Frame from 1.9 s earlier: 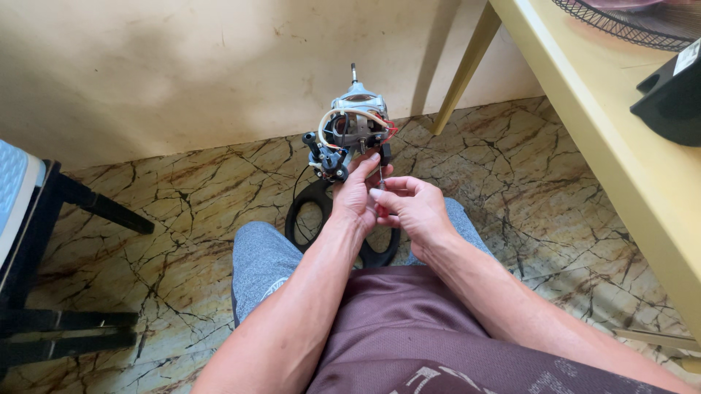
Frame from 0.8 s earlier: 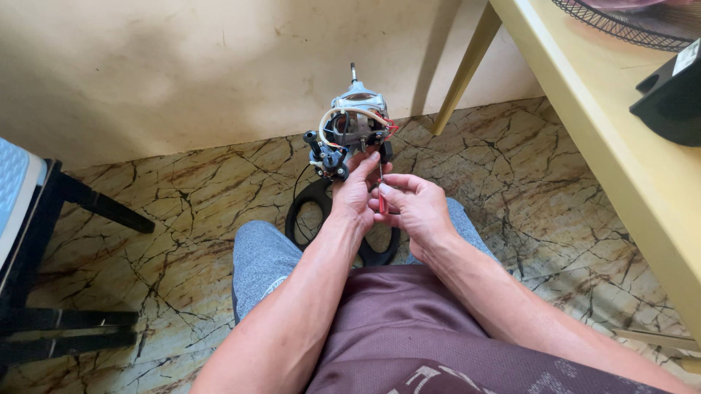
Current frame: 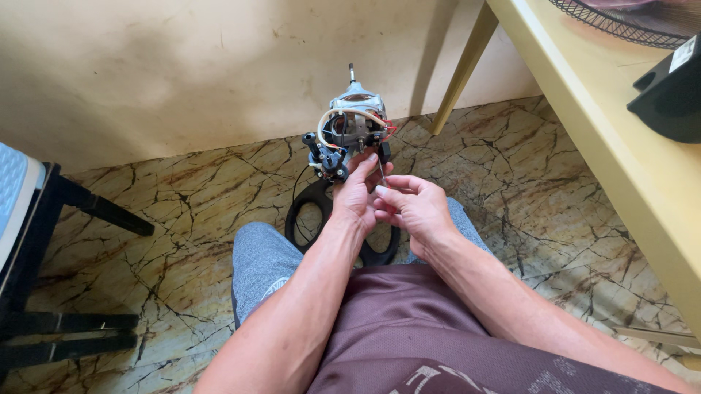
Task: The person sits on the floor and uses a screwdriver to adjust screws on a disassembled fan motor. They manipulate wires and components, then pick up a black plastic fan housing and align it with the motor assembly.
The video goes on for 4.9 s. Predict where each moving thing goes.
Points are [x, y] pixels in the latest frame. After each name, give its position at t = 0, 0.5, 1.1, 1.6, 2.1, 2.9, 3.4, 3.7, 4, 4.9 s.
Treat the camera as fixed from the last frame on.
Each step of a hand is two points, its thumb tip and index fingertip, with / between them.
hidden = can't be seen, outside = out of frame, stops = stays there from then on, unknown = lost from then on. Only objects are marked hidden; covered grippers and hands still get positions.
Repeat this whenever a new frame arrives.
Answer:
red-handled screwdriver: [386, 188] [385, 188] [385, 187] [384, 187] [385, 187] [388, 188] [389, 180] [391, 182] [401, 191] [395, 181]
fan motor on stand: [355, 123] [356, 122] [356, 121] [356, 120] [356, 121] [357, 120] [358, 121] [358, 121] [367, 121] [370, 126]
left hand: [374, 157]/[372, 151] [375, 156]/[373, 149] [374, 158]/[373, 149] [375, 158]/[374, 149] [376, 159]/[373, 151] [374, 160]/[372, 155] [370, 185]/[368, 197] [370, 164]/[365, 176] [374, 142]/[374, 78] [374, 155]/[387, 97]
right hand: [381, 188]/[382, 179] [378, 191]/[382, 181] [383, 187]/[384, 180] [384, 189]/[384, 182] [384, 185]/[378, 183] [386, 184]/[380, 184] [392, 183]/[387, 183] [393, 184]/[389, 183] [403, 192]/[399, 189] [395, 188]/[390, 179]

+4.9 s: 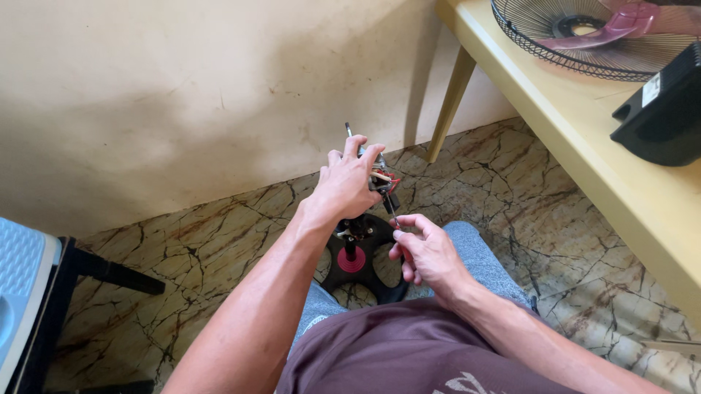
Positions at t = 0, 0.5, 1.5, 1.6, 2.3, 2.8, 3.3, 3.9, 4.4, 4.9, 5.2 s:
red-handled screwdriver: [398, 227] [398, 226] [404, 209] [404, 211] [405, 207] [410, 213] [405, 209] [415, 217] [409, 219] [405, 213] [406, 212]
right hand: [398, 234]/[392, 224] [401, 234]/[394, 225] [407, 213]/[403, 215] [406, 210]/[391, 217] [401, 205]/[399, 208] [406, 218]/[410, 206] [401, 211]/[398, 211] [406, 216]/[411, 212] [402, 222]/[402, 224] [407, 192]/[393, 212] [407, 194]/[395, 212]

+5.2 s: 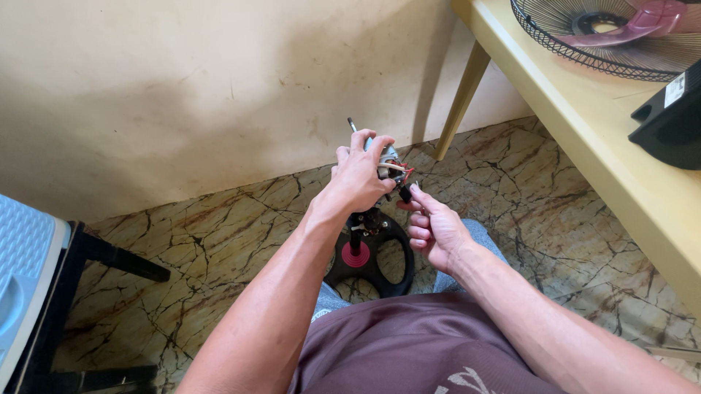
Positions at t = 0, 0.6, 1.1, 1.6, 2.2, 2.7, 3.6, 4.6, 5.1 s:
red-handled screwdriver: [414, 206] [433, 210] [412, 211] [410, 211] [410, 205] [418, 212] [413, 199] [410, 198] [415, 212]
right hand: [416, 187]/[403, 205] [432, 204]/[418, 204] [410, 218]/[403, 213] [410, 218]/[402, 214] [412, 205]/[396, 212] [410, 212]/[415, 213] [415, 200]/[417, 205] [407, 198]/[407, 204] [411, 200]/[407, 207]

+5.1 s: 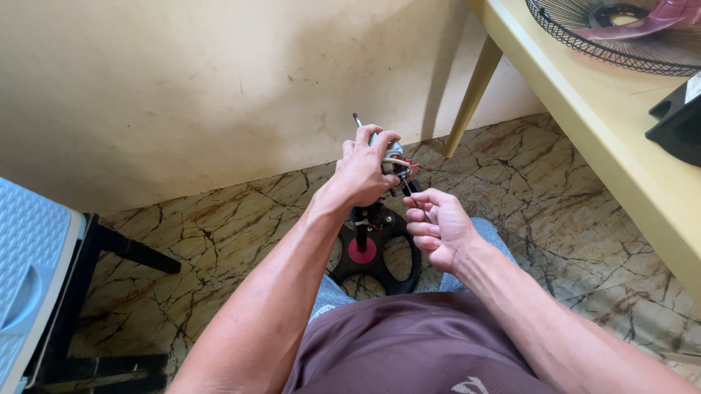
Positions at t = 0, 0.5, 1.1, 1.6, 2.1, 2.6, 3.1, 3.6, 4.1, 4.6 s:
red-handled screwdriver: [421, 208] [415, 197] [411, 197] [412, 195] [411, 209] stops
right hand: [416, 196]/[412, 203] [416, 200]/[414, 199] [414, 196]/[405, 202] [415, 195]/[403, 204] [413, 213]/[402, 207] [413, 210]/[401, 205] [412, 212]/[401, 206] [410, 211]/[406, 208] [414, 205]/[409, 201] [418, 205]/[414, 209]

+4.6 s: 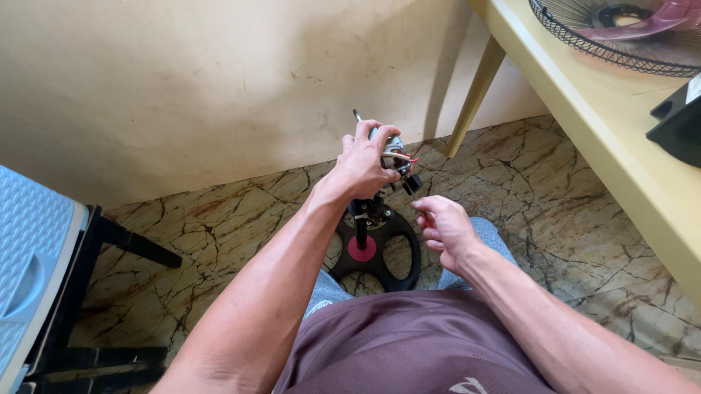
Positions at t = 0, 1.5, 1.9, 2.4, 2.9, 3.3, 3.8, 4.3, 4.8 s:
left hand: [394, 182]/[397, 134] [393, 182]/[397, 135] [393, 183]/[397, 137] [393, 184]/[396, 137] [396, 182]/[392, 127] [395, 181]/[393, 129] [393, 182]/[395, 136] [393, 181]/[391, 121] [373, 176]/[361, 134]
right hand: [418, 202]/[415, 206] [412, 196]/[411, 200] [409, 191]/[403, 205] [412, 191]/[408, 205] [413, 198]/[405, 207] [413, 198]/[404, 205] [411, 193]/[403, 205] [412, 198]/[403, 209] [402, 201]/[392, 208]

